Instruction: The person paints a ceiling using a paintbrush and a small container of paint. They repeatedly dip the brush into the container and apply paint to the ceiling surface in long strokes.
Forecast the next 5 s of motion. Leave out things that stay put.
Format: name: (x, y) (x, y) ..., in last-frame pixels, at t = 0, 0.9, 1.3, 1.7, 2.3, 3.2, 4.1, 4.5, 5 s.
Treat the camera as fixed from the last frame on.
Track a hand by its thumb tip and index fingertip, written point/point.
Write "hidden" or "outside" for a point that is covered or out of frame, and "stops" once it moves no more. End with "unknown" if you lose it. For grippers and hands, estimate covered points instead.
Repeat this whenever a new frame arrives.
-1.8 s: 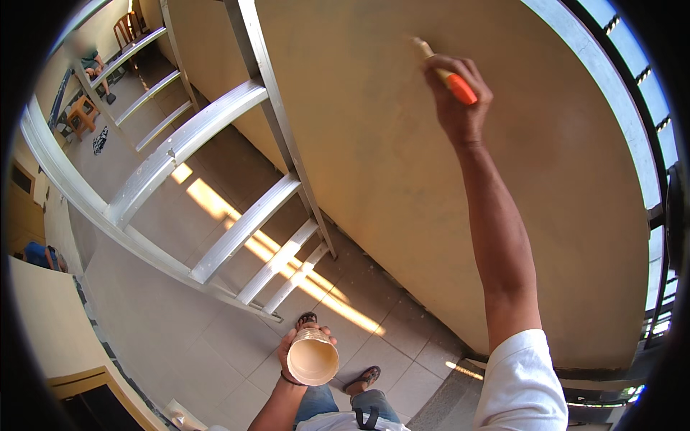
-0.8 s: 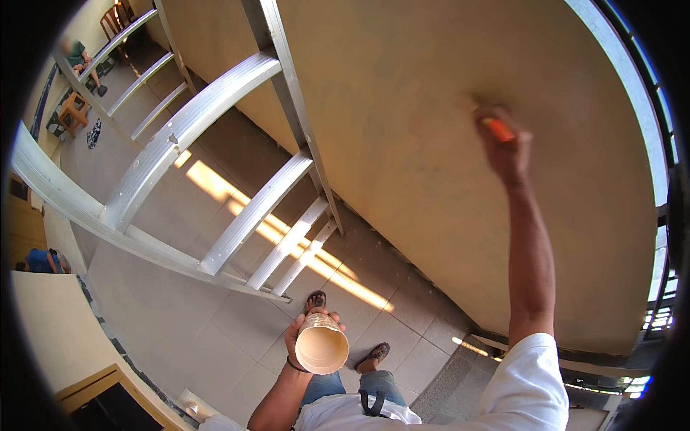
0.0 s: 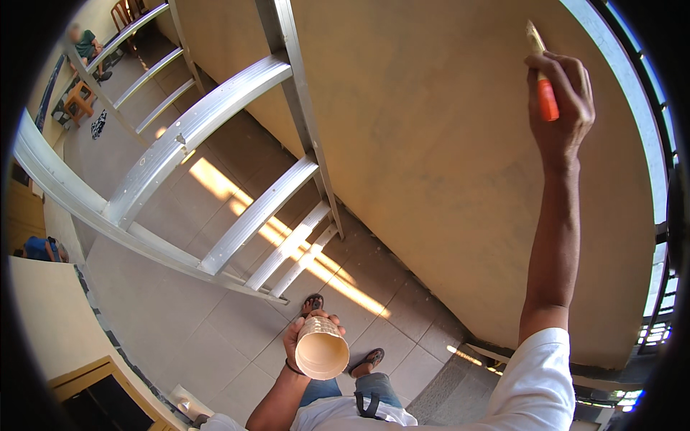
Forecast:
paintbrush with orange-tipped handle: (541, 70) (588, 23) (442, 113) (526, 80) (546, 97) (633, 183) (655, 153) (482, 200) (494, 146)
small plastic paint cup: (321, 349) (327, 346) (325, 347) (326, 348) (330, 353) (343, 366) (353, 367) (350, 370) (346, 363)
left hand: (297, 319)/(324, 316) (305, 315)/(332, 315) (304, 317)/(330, 316) (307, 317)/(334, 316) (312, 325)/(340, 322) (327, 335)/(355, 335) (337, 338)/(365, 337) (334, 341)/(361, 340) (329, 332)/(358, 332)
right hand: (519, 75)/(514, 66) (575, 11)/(575, 8) (449, 115)/(446, 115) (525, 94)/(521, 84) (533, 100)/(536, 94) (623, 171)/(626, 170) (646, 144)/(651, 141) (481, 204)/(480, 201) (489, 157)/(491, 154)

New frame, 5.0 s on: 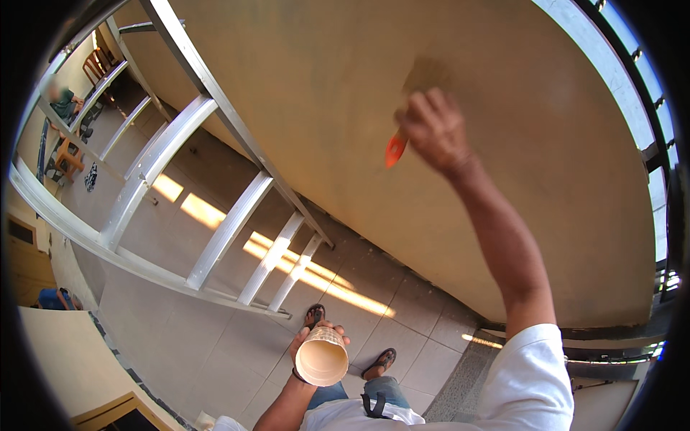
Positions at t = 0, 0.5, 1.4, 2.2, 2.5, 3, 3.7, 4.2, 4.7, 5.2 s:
paintbrush with orange-tipped handle: (411, 113) (491, 24) (421, 96) (539, 139) (457, 181) (576, 117) (513, 97) (443, 227) (548, 173) (492, 182)
small plastic paint cup: (322, 358) (315, 358) (326, 365) (348, 370) (351, 375) (341, 374) (332, 374) (348, 381) (359, 379) (351, 380)
left hand: (302, 329)/(329, 326) (296, 330)/(320, 326) (302, 345)/(323, 338) (333, 344)/(354, 339) (335, 348)/(360, 344) (327, 347)/(354, 343) (312, 347)/(339, 342) (331, 351)/(359, 349) (346, 351)/(372, 349) (337, 352)/(363, 350)
right hand: (409, 126)/(409, 122) (482, 18)/(475, 16) (407, 101)/(405, 92) (527, 137)/(527, 132) (452, 193)/(451, 191) (561, 114)/(565, 109) (502, 99)/(502, 96) (443, 234)/(444, 230) (547, 179)/(546, 170) (489, 184)/(487, 180)

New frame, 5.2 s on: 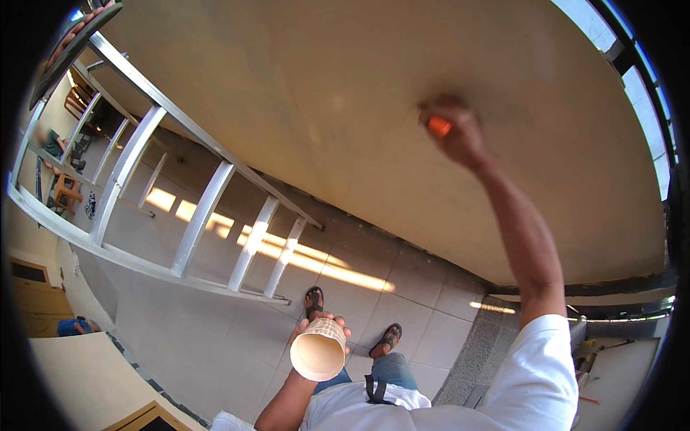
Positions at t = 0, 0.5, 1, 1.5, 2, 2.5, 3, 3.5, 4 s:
paintbrush with orange-tipped handle: (436, 121) (404, 147) (440, 127) (416, 152) (386, 165) (421, 142) (370, 177) (413, 128) (388, 84)
small plastic paint cup: (319, 350) (323, 356) (314, 349) (318, 349) (311, 340) (312, 341) (303, 342) (316, 341) (293, 338)
left hand: (303, 321)/(329, 318) (304, 326)/(330, 321) (300, 321)/(324, 316) (303, 321)/(328, 317) (297, 313)/(320, 308) (294, 313)/(319, 308) (286, 314)/(309, 308) (304, 313)/(328, 308) (276, 310)/(299, 304)
right hand: (433, 124)/(427, 120) (403, 158)/(401, 155) (433, 131)/(434, 126) (412, 159)/(411, 158) (389, 169)/(383, 167) (416, 158)/(408, 147) (368, 190)/(366, 187) (412, 141)/(406, 133) (389, 85)/(376, 82)

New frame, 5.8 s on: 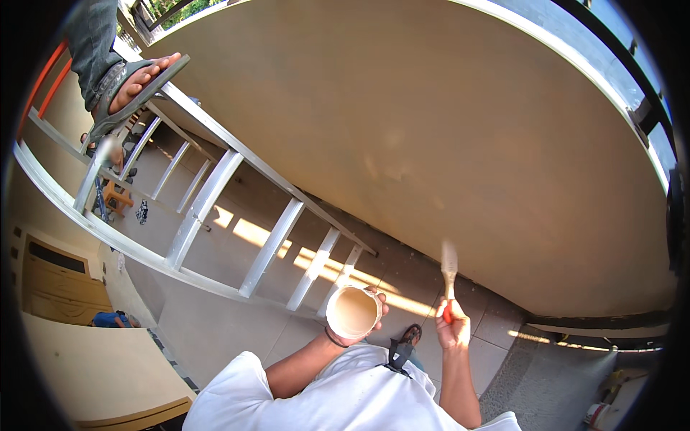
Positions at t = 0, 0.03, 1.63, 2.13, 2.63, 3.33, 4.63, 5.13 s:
paintbrush with orange-tipped handle: (448, 280) (440, 279) (445, 209) (445, 241) (479, 210) (472, 227) (486, 231) (523, 235)
small plastic paint cup: (353, 312) (348, 312) (299, 292) (319, 295) (325, 292) (324, 292) (325, 296) (338, 289)
left hand: (345, 291)/(372, 290) (341, 289)/(368, 289) (303, 268)/(326, 273) (326, 269)/(350, 278) (334, 269)/(357, 278) (331, 267)/(355, 279) (331, 270)/(355, 281) (341, 265)/(366, 275)
right hand: (455, 302)/(450, 295) (445, 302)/(440, 294) (440, 220)/(426, 231) (444, 246)/(431, 257) (470, 206)/(470, 211) (463, 237)/(461, 238) (484, 230)/(482, 233) (523, 239)/(512, 242)

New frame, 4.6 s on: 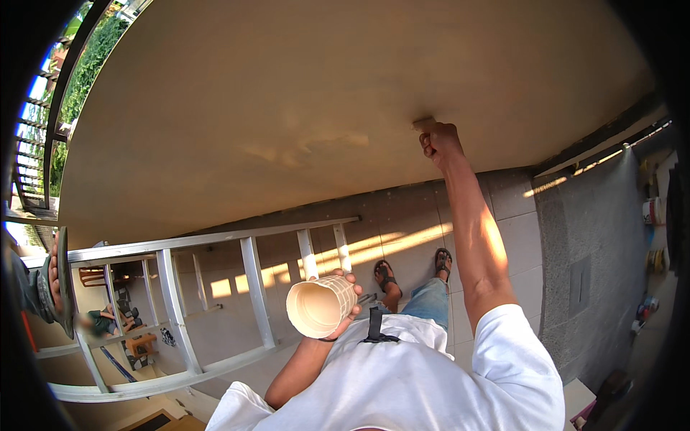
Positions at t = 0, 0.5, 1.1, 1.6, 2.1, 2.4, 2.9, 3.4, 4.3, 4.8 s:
paintbrush with orange-tipped handle: (427, 130) (459, 111) (424, 152) (421, 169) (417, 153) (444, 195) (544, 226) (564, 315) (583, 412) (627, 383)
small plastic paint cup: (320, 306) (327, 292) (328, 299) (330, 290) (352, 265) (354, 256) (424, 283) (527, 351) (563, 415) (608, 390)
left hand: (308, 280)/(335, 274) (313, 270)/(340, 261) (314, 276)/(341, 270) (312, 271)/(343, 262) (319, 253)/(343, 242) (324, 242)/(340, 235) (391, 274)/(408, 267) (497, 339)/(521, 337) (534, 407)/(559, 400) (589, 385)/(601, 375)
right hand: (425, 131)/(425, 135) (462, 116)/(454, 126) (423, 154)/(420, 166) (420, 165)/(414, 175) (436, 171)/(433, 156) (472, 261)/(462, 207) (564, 231)/(547, 221) (537, 378)/(554, 327) outside/(581, 413) (594, 408)/(624, 386)

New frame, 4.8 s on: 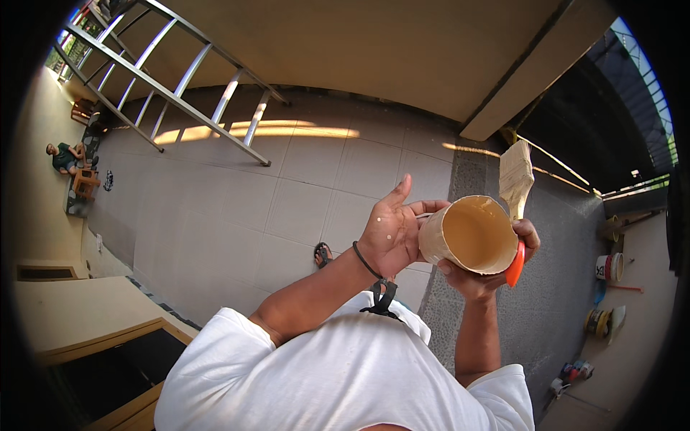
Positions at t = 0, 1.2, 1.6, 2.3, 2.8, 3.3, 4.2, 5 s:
paintbrush with orange-tipped handle: (516, 210) (534, 247) (534, 242) (532, 242) (534, 248) (525, 251) (520, 248) (540, 267)
small plastic paint cup: (469, 236) (490, 259) (490, 251) (492, 247) (493, 254) (479, 259) (477, 256) (497, 279)
left hand: (400, 174)/(447, 205) (499, 177)/(471, 146) (506, 183)/(484, 132) (496, 177)/(517, 158) (460, 163)/(447, 123) (454, 160)/(449, 146) (458, 179)/(463, 159) (473, 232)/(494, 252)
right hand: (432, 263)/(515, 229) (457, 274)/(522, 257) (457, 267)/(522, 250) (460, 263)/(523, 246) (462, 270)/(525, 255) (446, 278)/(512, 259) (447, 272)/(510, 255) (463, 301)/(528, 272)

